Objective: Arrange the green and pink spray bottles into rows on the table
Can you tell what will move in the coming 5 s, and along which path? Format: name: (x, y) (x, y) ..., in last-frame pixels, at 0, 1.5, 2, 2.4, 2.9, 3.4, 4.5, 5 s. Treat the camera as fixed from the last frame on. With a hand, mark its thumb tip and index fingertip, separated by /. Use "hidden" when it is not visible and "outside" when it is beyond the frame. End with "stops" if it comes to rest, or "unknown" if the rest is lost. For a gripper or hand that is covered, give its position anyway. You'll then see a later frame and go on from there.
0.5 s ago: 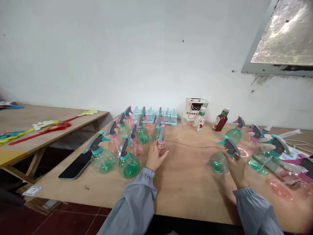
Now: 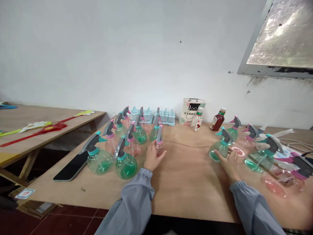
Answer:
green spray bottle with teal trigger: (219, 149) (216, 133) stops
pink spray bottle: (159, 145) (179, 165) (177, 168) (174, 167) (174, 169) (182, 163) (228, 146) (226, 142)
green spray bottle with teal collar: (155, 133) (157, 132) (158, 141) (160, 143) (160, 143) (161, 143) (160, 143) (169, 150)
left hand: (164, 151)/(157, 140) (165, 134)/(152, 126) (164, 146)/(153, 137) (164, 147)/(155, 137) (165, 148)/(154, 137) (165, 148)/(154, 138) (165, 148)/(155, 138) (174, 154)/(162, 142)
right hand: (216, 151)/(227, 147) (182, 145)/(176, 145) (181, 144)/(178, 146) (180, 144)/(177, 148) (181, 143)/(177, 148) (190, 141)/(184, 143) (220, 147)/(233, 143) (209, 151)/(214, 145)

